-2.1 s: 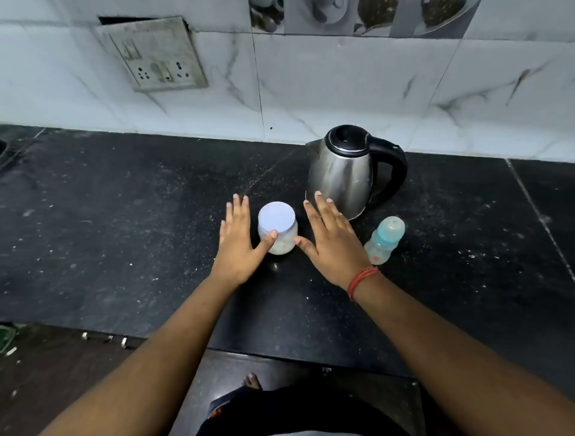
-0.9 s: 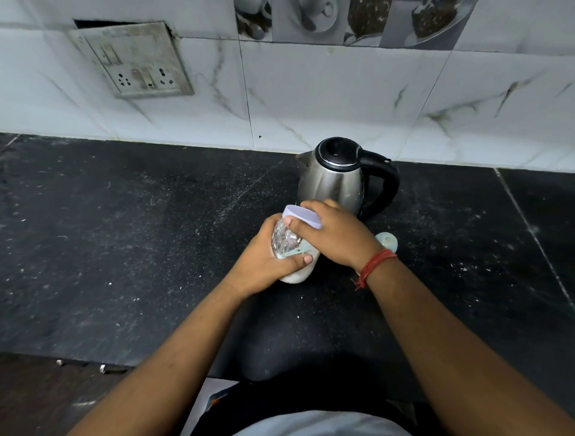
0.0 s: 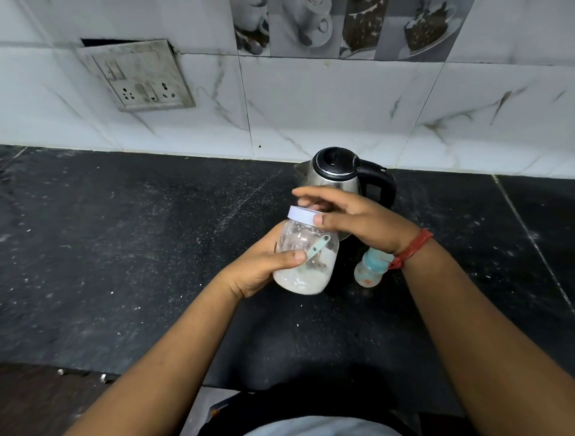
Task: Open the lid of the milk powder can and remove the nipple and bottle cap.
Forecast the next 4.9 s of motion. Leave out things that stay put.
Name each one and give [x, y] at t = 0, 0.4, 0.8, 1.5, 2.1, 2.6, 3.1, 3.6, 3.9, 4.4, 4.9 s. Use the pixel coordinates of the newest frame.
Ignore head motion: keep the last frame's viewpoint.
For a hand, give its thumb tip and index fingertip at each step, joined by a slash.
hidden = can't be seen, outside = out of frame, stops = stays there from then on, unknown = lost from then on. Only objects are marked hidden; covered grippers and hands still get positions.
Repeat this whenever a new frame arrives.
clear milk powder jar: [306, 258] [300, 259] [302, 257] [303, 265] [260, 245] [252, 254] stops
lavender jar lid: [305, 216] [305, 222] [310, 220] [311, 222] [311, 241] [296, 269] [306, 269] stops
baby bottle: [369, 271] [369, 271] [369, 271] [369, 271] [369, 271] [369, 271] [369, 271] [369, 271] [369, 271] [377, 277] [356, 266]
clear bottle cap: [383, 251] [383, 251] [383, 251] [383, 251] [383, 251] [383, 251] [383, 251] [383, 251] [383, 251] [382, 253] [371, 237]
bottle nipple with blue ring: [377, 260] [377, 260] [377, 260] [377, 260] [377, 260] [377, 260] [377, 260] [376, 261] [376, 262] [375, 263] [357, 249]
light green measuring scoop: [316, 247] [309, 250] [305, 250] [310, 255] [260, 234] [252, 247] stops
left hand: [318, 259]/[314, 229] [306, 264]/[302, 231] [310, 266]/[301, 230] [310, 271]/[305, 238] [275, 266]/[251, 228] [264, 278]/[243, 241] [251, 250]/[223, 213] [321, 238]/[300, 189] [361, 254]/[342, 207] [366, 282]/[363, 234] [365, 278]/[360, 248]
right hand: [310, 218]/[295, 199] [303, 233]/[294, 214] [293, 227]/[296, 213] [298, 228]/[297, 208] [299, 241]/[309, 234] [286, 288]/[301, 250] [289, 273]/[304, 241] [321, 243]/[336, 216] [363, 244]/[385, 218] [368, 269]/[381, 249] [361, 251]/[372, 238]

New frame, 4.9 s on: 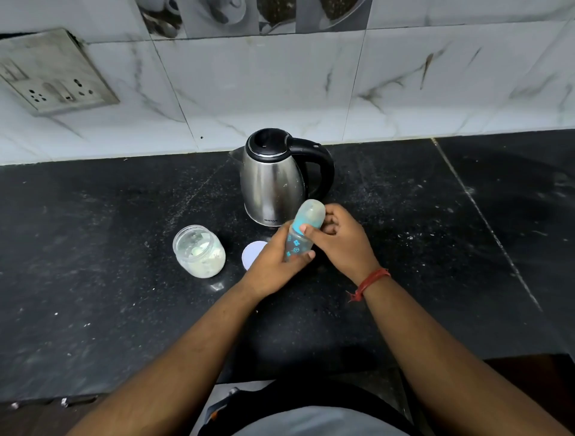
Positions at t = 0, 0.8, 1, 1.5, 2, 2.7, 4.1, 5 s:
baby bottle: [298, 245] [271, 242] [268, 246] [261, 258] [259, 248] [262, 246] [278, 232] [271, 235]
clear bottle cap: [311, 214] [290, 212] [288, 211] [308, 191] [329, 227] [337, 245] hidden [327, 251]
bottle nipple with blue ring: [303, 227] [283, 227] [281, 229] [283, 224] [263, 218] [270, 217] [291, 191] [280, 196]
left hand: [312, 254]/[305, 226] [285, 251]/[271, 234] [285, 250]/[280, 242] [275, 249]/[290, 257] [277, 242]/[269, 221] [283, 242]/[271, 218] [296, 234]/[294, 223] [287, 229]/[286, 227]
right hand: [303, 229]/[313, 214] [271, 210]/[286, 217] [270, 216]/[281, 216] [296, 193]/[293, 183] [317, 231]/[325, 213] [333, 248]/[349, 214] [270, 199]/[282, 193] [293, 198]/[286, 179]

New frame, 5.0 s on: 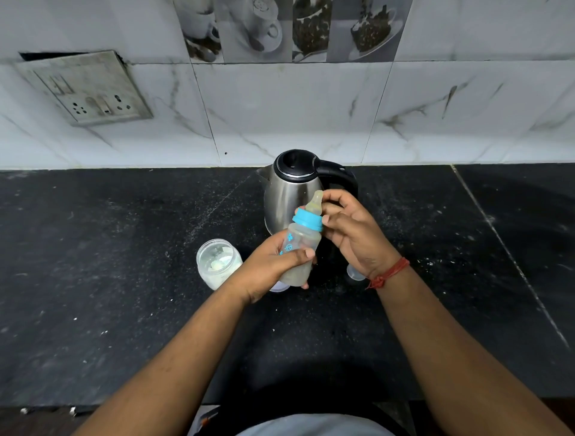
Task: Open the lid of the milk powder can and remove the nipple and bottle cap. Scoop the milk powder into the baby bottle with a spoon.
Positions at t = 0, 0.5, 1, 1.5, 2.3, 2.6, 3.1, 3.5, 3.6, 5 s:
baby bottle: [298, 254] [295, 252] [295, 254] [297, 253] [301, 250] [306, 256] stops
bottle nipple with blue ring: [309, 217] [305, 216] [307, 217] [315, 209] [339, 253] [336, 265] [332, 271] stops
left hand: [316, 250]/[312, 248] [310, 251]/[307, 245] [313, 253]/[309, 243] [313, 255]/[312, 239] [312, 264]/[301, 239] [314, 272]/[308, 246] [315, 275]/[306, 249] [313, 269]/[297, 243] [307, 267]/[293, 240] [215, 268]/[185, 229]
right hand: [321, 220]/[315, 200] [306, 221]/[308, 197] [300, 224]/[302, 214] [319, 217]/[306, 206] [333, 265]/[341, 243] [330, 274]/[338, 255] [326, 280]/[336, 258] [331, 263]/[344, 235] [335, 255]/[349, 229] [225, 258]/[241, 218]

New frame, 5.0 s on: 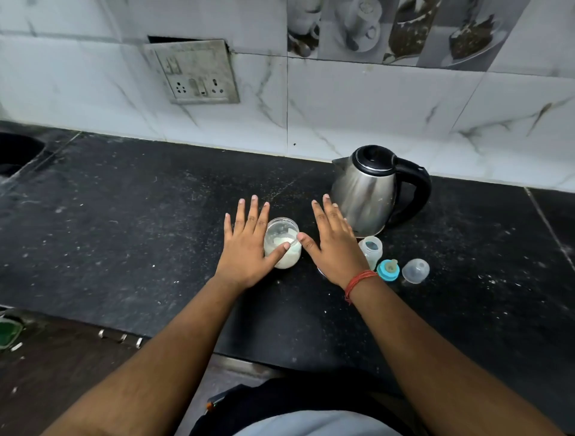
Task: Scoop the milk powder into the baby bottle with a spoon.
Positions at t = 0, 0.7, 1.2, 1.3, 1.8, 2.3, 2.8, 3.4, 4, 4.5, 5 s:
clear milk powder jar: [283, 243] [287, 239] [312, 235] [318, 235] [322, 231] [314, 235] [318, 236] [314, 237] [306, 237] [296, 236] [291, 236]
light green measuring scoop: [284, 240] [287, 238] [314, 236] [320, 236] [326, 231] [324, 233] [322, 234] [320, 241] [319, 228] [309, 232] [304, 227]
left hand: [286, 241]/[264, 203] [296, 258]/[285, 222] [319, 255]/[306, 216] [325, 255]/[313, 216] [335, 251]/[315, 212] [330, 254]/[310, 214] [333, 254]/[313, 212] [329, 255]/[309, 215] [321, 254]/[299, 215] [311, 250]/[290, 215] [303, 247]/[285, 214]
right hand: [299, 233]/[315, 201] [292, 242]/[294, 227] [330, 255]/[316, 237] [328, 260]/[319, 242] [343, 255]/[335, 243] [335, 234]/[329, 224] [332, 237]/[331, 230] [334, 237]/[325, 237] [340, 224]/[338, 220] [321, 227]/[316, 225] [323, 223]/[321, 219]

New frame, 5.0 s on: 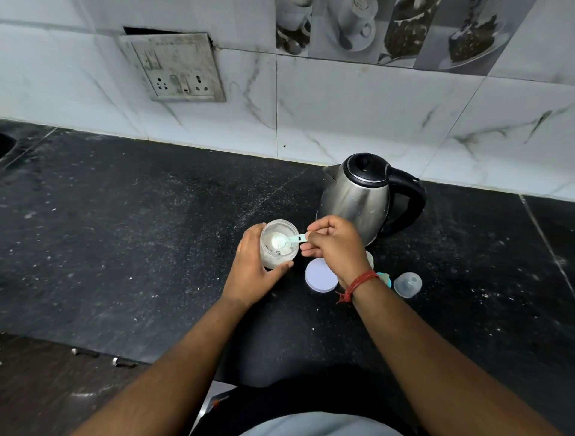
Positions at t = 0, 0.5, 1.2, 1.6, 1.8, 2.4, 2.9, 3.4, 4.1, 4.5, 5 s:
baby bottle: [368, 261] [368, 261] [368, 261] [368, 261] [378, 271] [367, 252] [348, 241] [343, 237] [357, 245] [367, 263] [364, 267]
light green measuring scoop: [291, 240] [289, 235] [350, 219] [402, 237] [407, 242] [388, 229] [367, 223] [356, 223] [389, 216] [407, 235] [411, 236]
left hand: [291, 262]/[271, 226] [284, 263]/[264, 229] [325, 251]/[304, 206] [371, 281]/[351, 236] [364, 282]/[359, 249] [359, 258]/[351, 233] [349, 247]/[336, 220] [347, 245]/[334, 217] [361, 255]/[353, 226] [369, 276]/[366, 251] [366, 280]/[364, 253]
right hand: [311, 237]/[310, 233] [311, 238]/[311, 235] [370, 228]/[372, 223] [423, 248]/[425, 242] [427, 253]/[428, 248] [410, 234]/[412, 229] [386, 222]/[385, 218] [376, 231]/[366, 226] [415, 222]/[418, 216] [429, 246]/[432, 240] [433, 249]/[436, 242]

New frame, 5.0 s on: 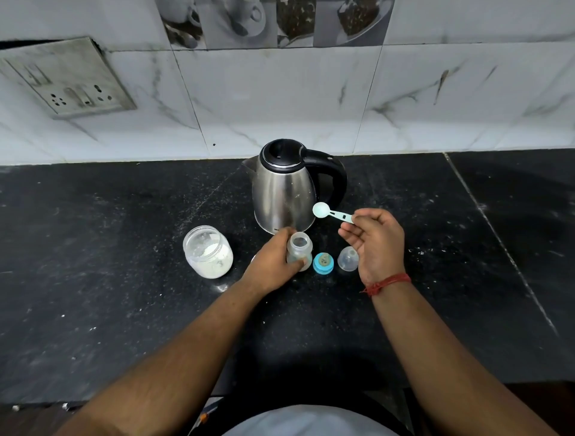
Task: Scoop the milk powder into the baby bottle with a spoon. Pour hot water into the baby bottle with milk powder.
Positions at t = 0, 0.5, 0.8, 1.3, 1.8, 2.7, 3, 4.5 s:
light green measuring scoop: [331, 213] [311, 207] [270, 207] [209, 229] [207, 244] [212, 247] stops
left hand: [305, 263]/[300, 237] [286, 241]/[275, 222] [231, 221]/[217, 200] [180, 240]/[151, 206] [177, 244]/[154, 211] [194, 233]/[171, 196] [240, 237]/[221, 193] [311, 260]/[304, 234]
right hand: [355, 221]/[355, 214] [335, 213]/[334, 207] [294, 210]/[293, 203] [226, 221]/[218, 219] [202, 238]/[198, 235] [219, 219]/[212, 211] [255, 220]/[247, 208] [322, 181]/[327, 167]

